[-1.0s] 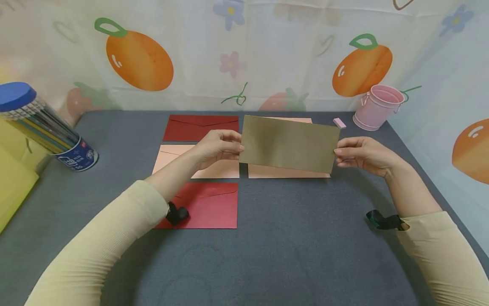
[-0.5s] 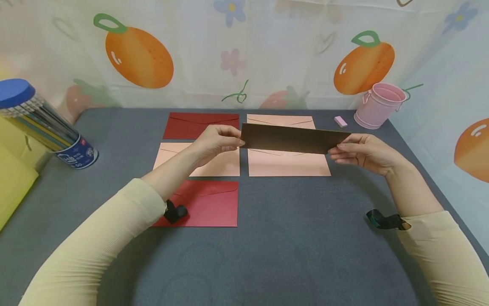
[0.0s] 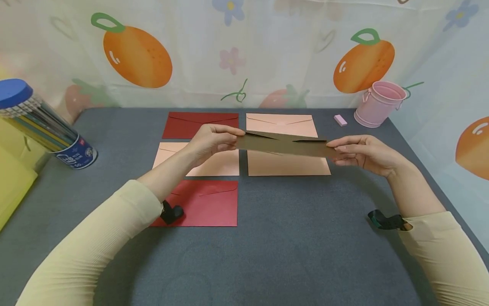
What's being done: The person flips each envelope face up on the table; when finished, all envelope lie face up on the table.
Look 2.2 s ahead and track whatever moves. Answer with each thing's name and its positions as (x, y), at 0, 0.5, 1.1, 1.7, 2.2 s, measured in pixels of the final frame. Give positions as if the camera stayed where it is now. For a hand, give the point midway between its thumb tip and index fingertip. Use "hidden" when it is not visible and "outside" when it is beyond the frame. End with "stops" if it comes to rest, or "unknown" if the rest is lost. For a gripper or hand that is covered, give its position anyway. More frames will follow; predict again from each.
gold envelope: (287, 144) (291, 152) (296, 178) (299, 199) hidden
left hand: (237, 136) (240, 136) (248, 162) (250, 182) unknown
right hand: (330, 149) (331, 146) (331, 165) (331, 182) unknown

